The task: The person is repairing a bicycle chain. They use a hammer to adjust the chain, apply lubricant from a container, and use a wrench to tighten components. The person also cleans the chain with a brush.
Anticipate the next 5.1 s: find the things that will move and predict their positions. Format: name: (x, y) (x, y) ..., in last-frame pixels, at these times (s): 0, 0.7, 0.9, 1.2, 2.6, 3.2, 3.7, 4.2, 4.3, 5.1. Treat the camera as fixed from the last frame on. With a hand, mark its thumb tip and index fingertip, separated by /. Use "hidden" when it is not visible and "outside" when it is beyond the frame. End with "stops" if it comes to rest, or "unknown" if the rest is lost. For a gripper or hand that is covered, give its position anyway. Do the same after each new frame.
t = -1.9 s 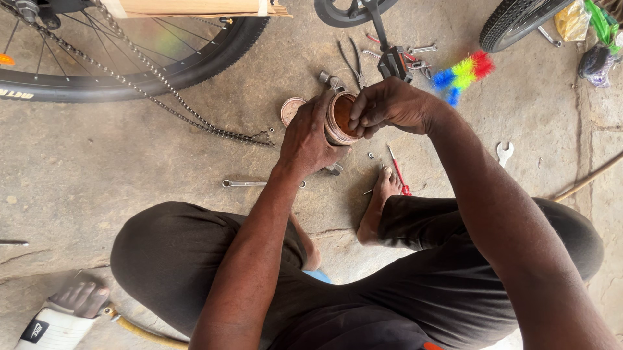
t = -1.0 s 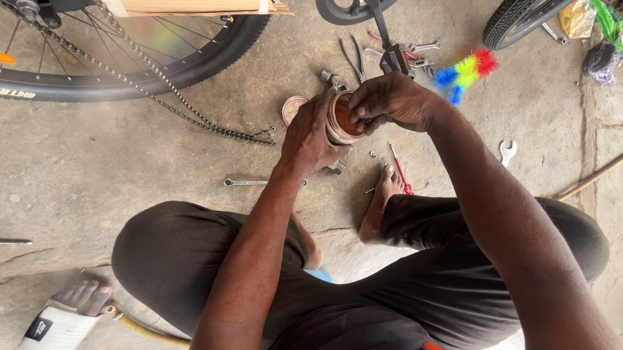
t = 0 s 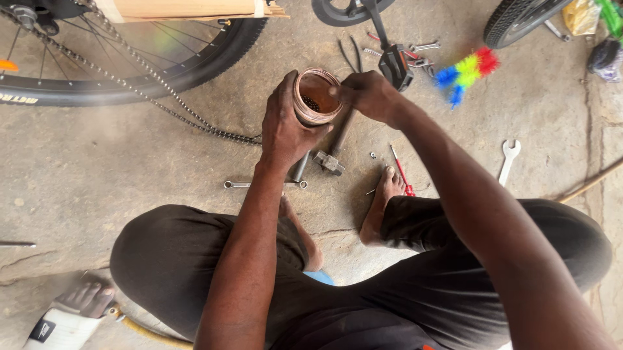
open copper-coloured jar: (316, 97) (315, 58) (306, 55) (284, 90) stops
silver ring wrench: (248, 185) (248, 185) (248, 185) (248, 185) (248, 185) (248, 185) (248, 185) (248, 185) (248, 185) (256, 196)
left hand: (332, 129)/(294, 71) (277, 107)/(253, 81) (275, 107)/(253, 83) (273, 105)/(254, 84) (271, 116)/(265, 98) (267, 113)/(258, 96) (254, 79)/(246, 76) unknown
right hand: (336, 92)/(343, 100) (327, 64)/(328, 70) (324, 54)/(325, 61) (305, 108)/(299, 109) (288, 157)/(292, 159) (297, 144)/(292, 145) (307, 129)/(301, 128) (292, 155)/(287, 154) (290, 158)/(285, 156) (302, 131)/(295, 132)

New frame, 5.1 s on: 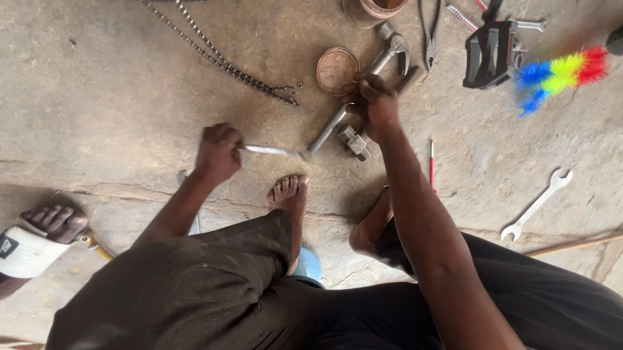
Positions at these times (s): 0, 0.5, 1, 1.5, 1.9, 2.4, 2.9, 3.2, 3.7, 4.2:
bicycle chain: (222, 61) (222, 61) (222, 61) (222, 61) (222, 61) (222, 61) (222, 61) (219, 43) (211, 52) (211, 58)
silver ring wrench: (268, 151) (217, 124) (220, 121) (218, 123) (218, 122) (217, 118) (219, 117) (199, 129) stops
left hand: (234, 145)/(238, 145) (191, 142)/(189, 130) (197, 138)/(191, 128) (194, 139)/(190, 127) (197, 136)/(190, 125) (194, 138)/(190, 124) (219, 119)/(218, 105) (272, 98)/(268, 83) (284, 93)/(276, 82) (283, 95)/(276, 88)
right hand: (363, 80)/(353, 75) (368, 87)/(331, 100) (342, 106)/(325, 106) (337, 108)/(329, 105) (339, 95)/(332, 89) (383, 62)/(376, 57) (365, 30)/(361, 27) (300, 105)/(303, 107) (300, 95)/(304, 103) (313, 98)/(313, 101)

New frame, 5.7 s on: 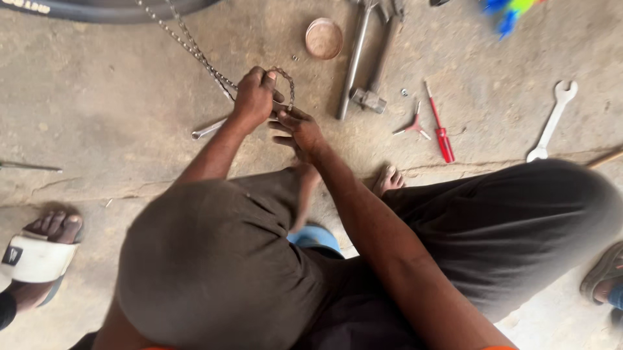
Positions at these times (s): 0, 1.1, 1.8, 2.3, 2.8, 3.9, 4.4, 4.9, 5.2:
dark-handled hammer: (380, 71) (380, 71) (380, 71) (380, 71) (380, 71) (380, 71) (380, 71) (371, 84) (382, 97)
left hand: (273, 76)/(273, 85) (266, 63)/(266, 64) (276, 67)/(267, 68) (273, 76)/(260, 71) (273, 78)/(262, 74) (272, 72)/(256, 78) (270, 69)/(256, 74) (274, 77)/(258, 76) (275, 77)/(260, 80)
right hand: (283, 116)/(278, 110) (294, 94)/(298, 103) (294, 87)/(299, 91) (299, 79)/(298, 74) (299, 81)/(296, 72) (290, 87)/(298, 93) (290, 86)/(297, 91) (374, 77)/(369, 67) (388, 91)/(394, 89)

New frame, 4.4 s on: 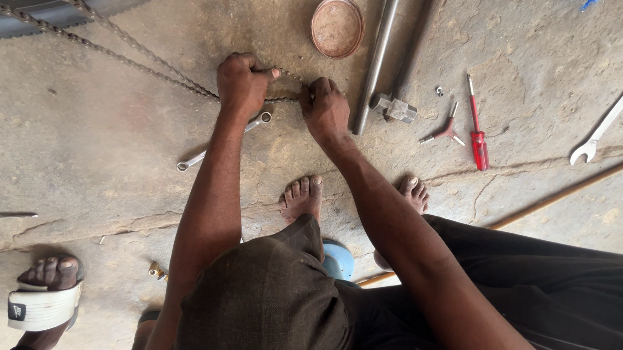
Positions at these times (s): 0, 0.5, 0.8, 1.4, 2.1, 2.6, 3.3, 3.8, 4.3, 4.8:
bicycle chain: (200, 88) (209, 92) (209, 89) (205, 83) (209, 83) stops
dark-handled hammer: (406, 76) (411, 89) (423, 104) (342, 102) (346, 93) (344, 102) (418, 107) stops
steel claw hammer: (377, 56) (377, 56) (377, 56) (377, 56) (377, 56) (377, 56) (377, 56) (380, 48) (395, 45) (385, 58)
left hand: (280, 73)/(263, 84) (285, 80)/(264, 80) (287, 81)/(267, 84) stops
right hand: (306, 89)/(315, 95) (416, 76)/(410, 63) (432, 95)/(439, 91) (351, 119)/(355, 93) (354, 114)/(359, 94) (352, 117)/(356, 99) (365, 125)/(361, 123) (335, 127)/(337, 128) (374, 106)/(376, 114) (362, 85)/(361, 88)

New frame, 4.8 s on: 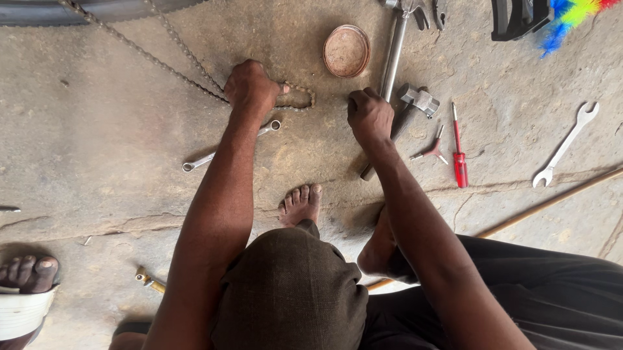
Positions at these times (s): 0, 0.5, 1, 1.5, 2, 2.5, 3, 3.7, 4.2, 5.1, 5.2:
dark-handled hammer: (404, 120) (404, 120) (404, 120) (404, 120) (404, 120) (404, 120) (404, 120) (404, 120) (404, 120) (368, 121) (346, 122)
right hand: (353, 96)/(352, 98) (326, 96)/(324, 97) (318, 96)/(316, 92) (323, 96)/(319, 91) (328, 102)/(326, 101) (318, 98)/(320, 98) (317, 96)/(320, 95) (320, 98)/(318, 94) (346, 99)/(347, 93) (368, 127)/(368, 115) (346, 129)/(342, 122)

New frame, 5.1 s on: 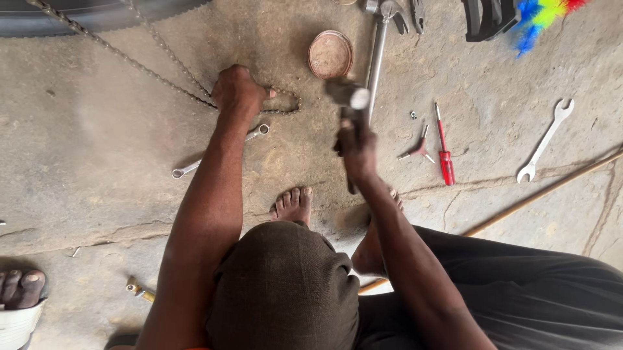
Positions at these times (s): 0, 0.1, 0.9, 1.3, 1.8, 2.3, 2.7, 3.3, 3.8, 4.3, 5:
dark-handled hammer: (349, 115) (327, 116) (316, 120) (329, 125) (315, 126) (345, 169) stops
small steel nut: (413, 115) (413, 115) (413, 115) (413, 115) (413, 115) (413, 115) (413, 114) (309, 96) (303, 89) (311, 78) (302, 69)
left hand: (274, 93)/(251, 88) (273, 90)/(252, 87) (271, 93)/(252, 91) (271, 96)/(248, 87) (271, 99)/(246, 91) (274, 96)/(252, 92) (277, 91)/(254, 87) (275, 89)/(253, 88) (273, 82)/(260, 89) (265, 78)/(252, 87) (268, 76)/(254, 81)
right hand: (351, 122)/(351, 111) (330, 124)/(327, 118) (319, 126)/(320, 111) (328, 131)/(333, 117) (309, 130)/(318, 115) (410, 135)/(413, 127) (411, 119)/(417, 116) (309, 105)/(307, 98) (307, 106)/(308, 98) (309, 86)/(308, 82) (302, 83)/(305, 71)

